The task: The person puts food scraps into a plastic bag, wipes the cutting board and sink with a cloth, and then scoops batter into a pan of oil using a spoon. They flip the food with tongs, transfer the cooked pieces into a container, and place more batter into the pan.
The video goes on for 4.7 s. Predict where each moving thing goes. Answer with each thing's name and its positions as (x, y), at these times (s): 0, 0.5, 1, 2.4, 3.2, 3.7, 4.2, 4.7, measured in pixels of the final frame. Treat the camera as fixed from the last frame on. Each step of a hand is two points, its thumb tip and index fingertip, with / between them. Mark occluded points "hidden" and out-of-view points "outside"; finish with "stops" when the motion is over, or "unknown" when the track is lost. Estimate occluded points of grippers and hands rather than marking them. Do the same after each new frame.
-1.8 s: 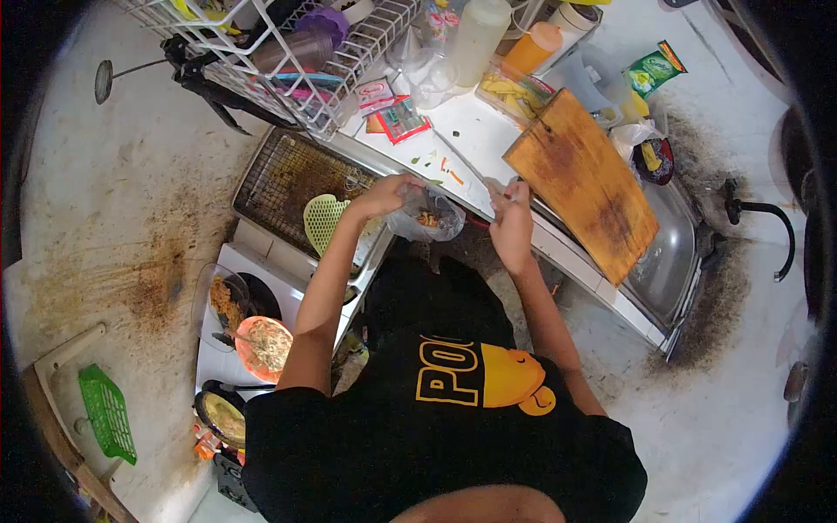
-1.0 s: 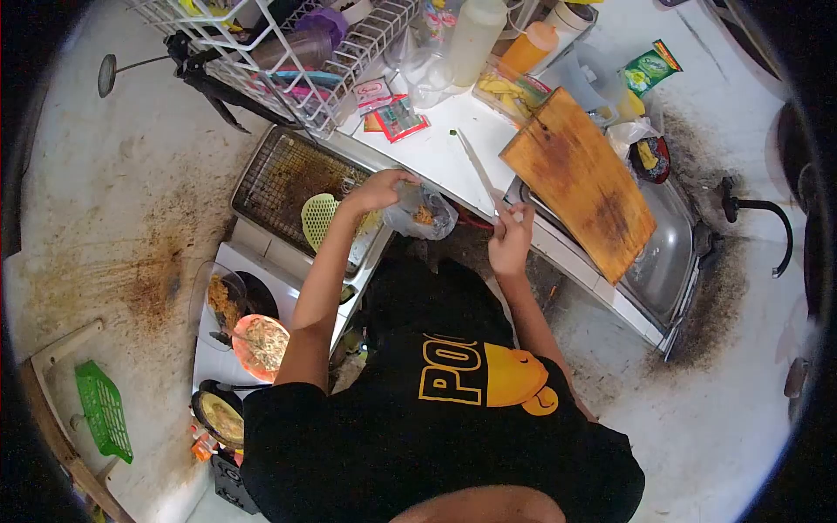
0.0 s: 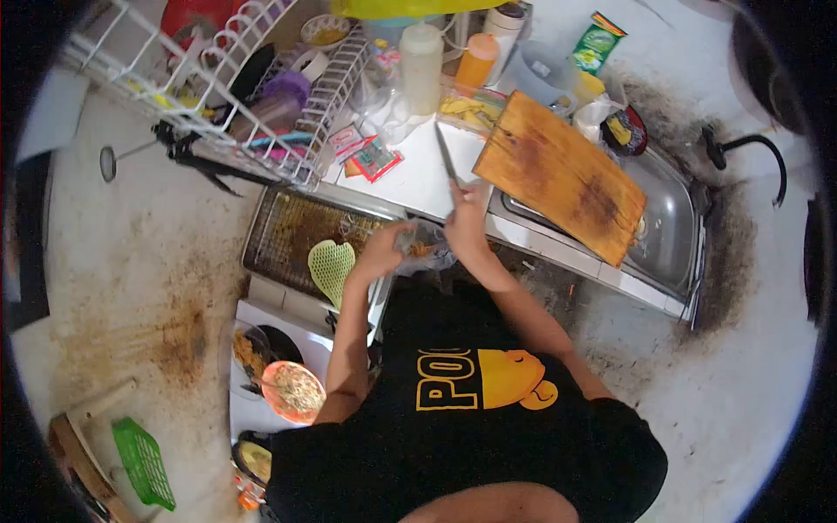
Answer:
clear plastic scrap bag: (424, 248) (423, 268) (437, 268) (467, 277) (469, 279) (476, 279) (518, 289) (507, 285)
kitchen knife: (447, 160) (428, 144) (422, 162) stops
wooden cutting board: (560, 177) (560, 177) (563, 178) (557, 249) (537, 236) (546, 232) (536, 231) (532, 232)
left hand: (397, 253)/(415, 227) (397, 266)/(409, 239) (406, 269)/(428, 246) (445, 282)/(459, 264) (452, 282)/(459, 268) (449, 282)/(468, 268) (504, 289)/(508, 276) (509, 257)/(497, 256)
right hand: (460, 214)/(456, 182) (415, 188)/(418, 162) (578, 184)/(591, 184) (585, 283)/(600, 276) (551, 285)/(560, 277) (564, 285)/(576, 270) (607, 282)/(623, 276) (608, 293)/(608, 289)

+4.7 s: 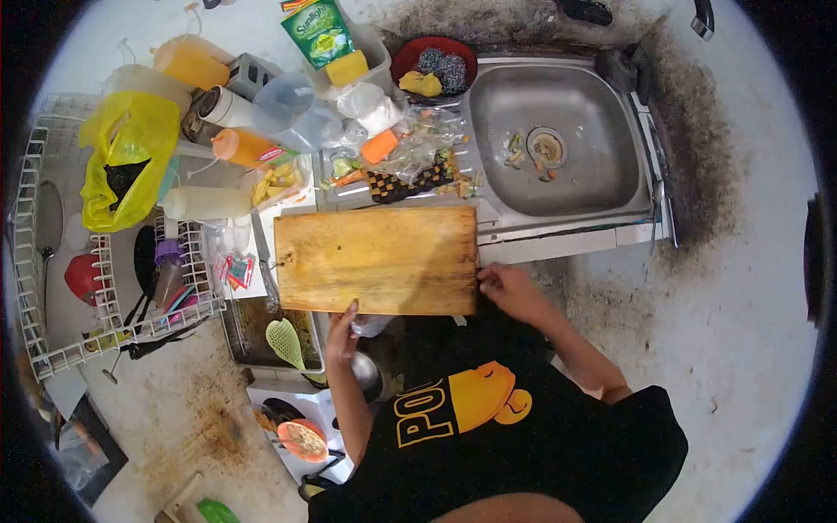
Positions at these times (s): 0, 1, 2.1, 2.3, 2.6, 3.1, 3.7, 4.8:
clear plastic scrap bag: (371, 324) (451, 315) (440, 314) (444, 306) (440, 301) (435, 315) (432, 316) (401, 334)
wooden cutting board: (377, 260) (377, 253) (376, 244) (371, 246) (367, 239) stops
thick carrot chunk: (379, 146) (379, 146) (352, 171) (305, 211) (282, 231) stops
small bag of white powder: (370, 110) (370, 110) (370, 110) (370, 110) (370, 110) (359, 109) (343, 131) (233, 246)
clear plastic wrapper with vegetable scraps: (425, 137) (431, 144) (373, 210) stops
left hand: (355, 303)/(356, 299) (420, 292)/(433, 300) (423, 297)/(429, 297) (424, 291)/(428, 292) (415, 286)/(414, 286) (416, 310)/(420, 311) (418, 323)/(422, 321) (385, 342)/(392, 335)
right hand: (485, 289)/(486, 282) (487, 156)/(479, 147) (352, 184)/(350, 170) (305, 227)/(306, 209) (291, 240)/(281, 219) (350, 126)/(353, 108) (342, 115)/(337, 107) (222, 216)/(223, 213)

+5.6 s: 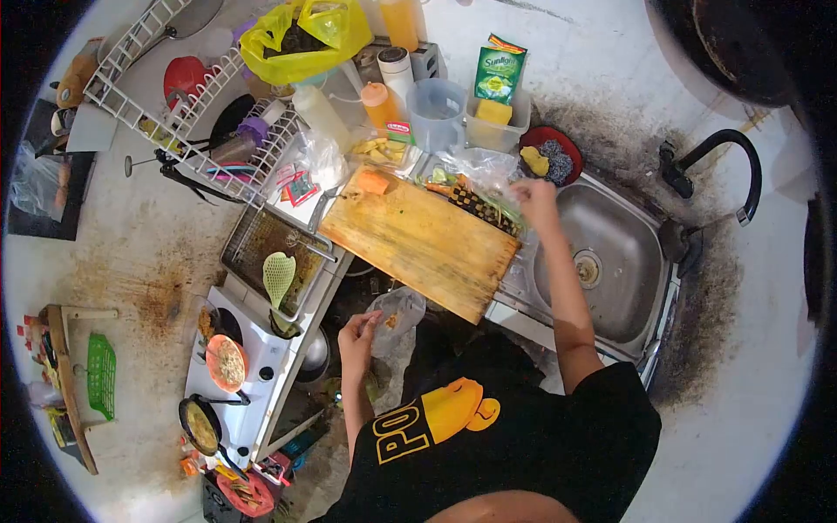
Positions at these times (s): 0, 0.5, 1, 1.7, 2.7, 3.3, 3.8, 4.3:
clear plastic scrap bag: (395, 322) (407, 337) (432, 263) (425, 256) (429, 251) (404, 261) (414, 230) (417, 210)
clear plastic wrapper with vegetable scraps: (487, 177) (488, 179) (498, 178) (487, 178) (485, 173) (386, 271) hidden hidden
left hand: (374, 319)/(378, 316) (382, 341)/(385, 328) (404, 269)/(413, 239) (394, 275)/(397, 250) (396, 263)/(393, 236) (376, 259)/(380, 226) (363, 224)/(369, 194) (374, 196)/(372, 178)
right hand: (520, 194)/(512, 187) (525, 174)/(514, 163) (531, 172)/(526, 157) (506, 193)/(506, 168) (508, 156)/(501, 134) (409, 277)/(401, 264) (438, 222)/(439, 214) (288, 43)/(290, 40)

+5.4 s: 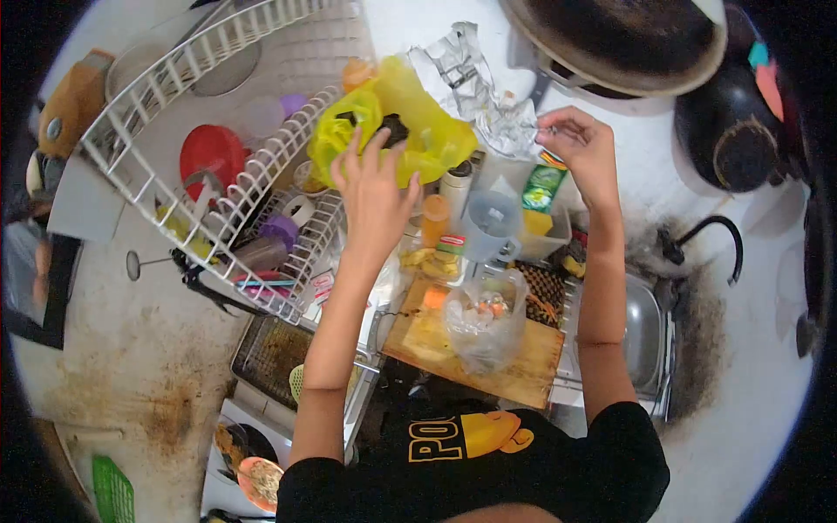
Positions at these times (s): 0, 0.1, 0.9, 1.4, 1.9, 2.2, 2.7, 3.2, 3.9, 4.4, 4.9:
black and yellow checkered mat: (540, 293) (540, 293) (540, 293) (540, 293) (545, 292) (559, 290) (611, 317) (594, 322) (583, 342) (557, 342) (551, 336)
crumpled white cloth: (477, 94) (511, 140) (612, 324) (598, 335) (603, 324) (608, 335) (634, 327) (606, 282) (581, 279) (597, 287) (597, 287)
small carrot end and vegetable bits: (491, 295) (491, 295) (491, 295) (491, 295) (491, 295) (491, 295) (491, 295) (491, 295) (491, 295) (492, 298) (513, 296)
left hand: (412, 178)/(401, 144) (463, 199)/(455, 151) (586, 332)/(587, 321) (585, 341)/(583, 327) (527, 302)/(514, 279) (550, 292)/(537, 280) (612, 326)/(609, 301) (582, 333)/(581, 312) (581, 354)/(568, 322) (554, 367)/(536, 344) (541, 364)/(525, 340)
right hand: (538, 139)/(540, 126) (571, 177)/(570, 164) (609, 307)/(617, 296) (577, 329)/(578, 314) (596, 308)/(596, 298) (601, 323)/(602, 312) (635, 309)/(639, 300) (588, 289)/(586, 277) (567, 288)/(559, 277) (503, 295)/(502, 274) (525, 293)/(521, 288)

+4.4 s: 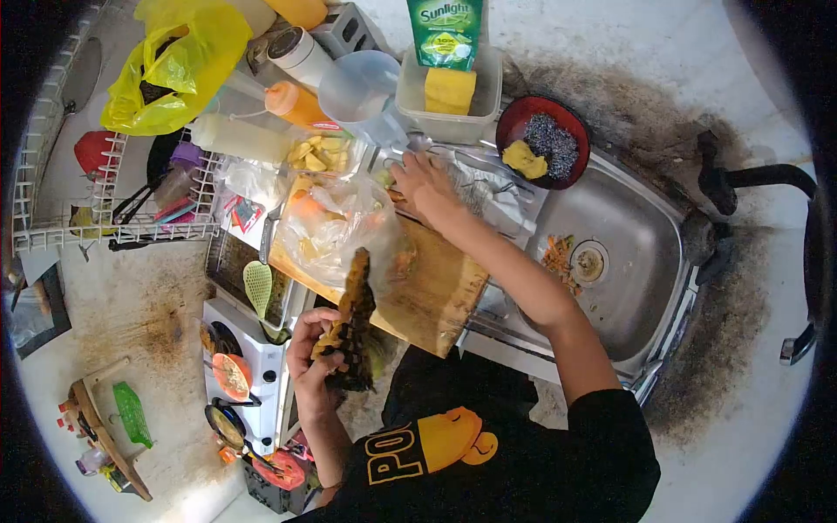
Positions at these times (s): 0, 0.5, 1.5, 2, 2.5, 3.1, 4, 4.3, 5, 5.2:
clear plastic scrap bag: (340, 233) (340, 233) (340, 233) (340, 233) (340, 233) (340, 233) (340, 233) (368, 246) (363, 252) (359, 251)
black and yellow checkered mat: (351, 324) (343, 316) (345, 341) (339, 354) (343, 355) (357, 364) (455, 188) stops
crumpled white cloth: (497, 199) (497, 199) (497, 199) (497, 199) (497, 199) (497, 199) (553, 273) (615, 221) (598, 266) (627, 274)
small carrot end and vegetable bits: (396, 196) (427, 193) (448, 178) (332, 227) (332, 227) (332, 227) hidden hidden hidden hidden
left hand: (341, 360)/(334, 314) (318, 351)/(311, 306) (315, 380)/(311, 336) (312, 396)/(302, 353) (317, 401)/(309, 361) (336, 416)/(331, 374) (441, 248)/(433, 215) (376, 277)/(347, 243) (393, 322)/(390, 311) (347, 309)/(342, 293)
right hand: (400, 196)/(396, 168) (438, 194)/(433, 187) (448, 194)/(429, 177) (324, 206)/(309, 197) (469, 224)/(442, 225) (316, 215)/(308, 208) (566, 274)/(567, 257) (626, 239)/(624, 216) (613, 272)/(606, 256) (632, 290)/(631, 272)

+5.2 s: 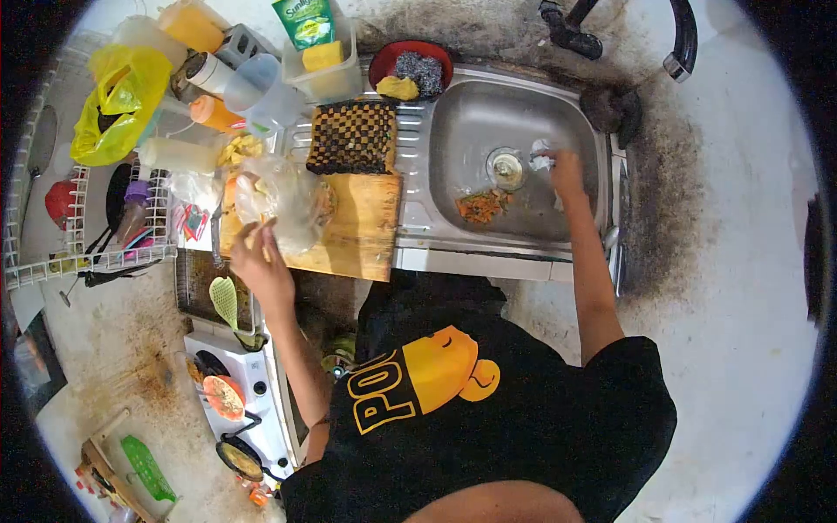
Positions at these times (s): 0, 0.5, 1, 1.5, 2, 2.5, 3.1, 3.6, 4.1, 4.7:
clear plastic scrap bag: (282, 203) (282, 202) (285, 202) (287, 201) (283, 202) (292, 202) (284, 203) (278, 203) (284, 194) (316, 189)
crumpled white cloth: (543, 160) (496, 185) (454, 188) (447, 202) (452, 207) (493, 166) (238, 116) hidden hidden hidden
left hand: (271, 230)/(266, 222) (260, 213)/(258, 201) (251, 205)/(248, 191) (246, 205)/(244, 192) (232, 210)/(227, 198) (240, 195)/(222, 185) (216, 223)/(211, 226) (204, 199)/(218, 199) (224, 193)/(221, 193) (247, 157)/(263, 151)
right hand: (551, 169)/(542, 154) (472, 196)/(484, 177) (443, 198)/(445, 197) (437, 200)/(444, 195) (445, 215)/(450, 203) (491, 142)/(481, 153) (217, 79)/(204, 94) (272, 216)/(271, 213) (476, 148)/(478, 145) (360, 168)/(356, 135)

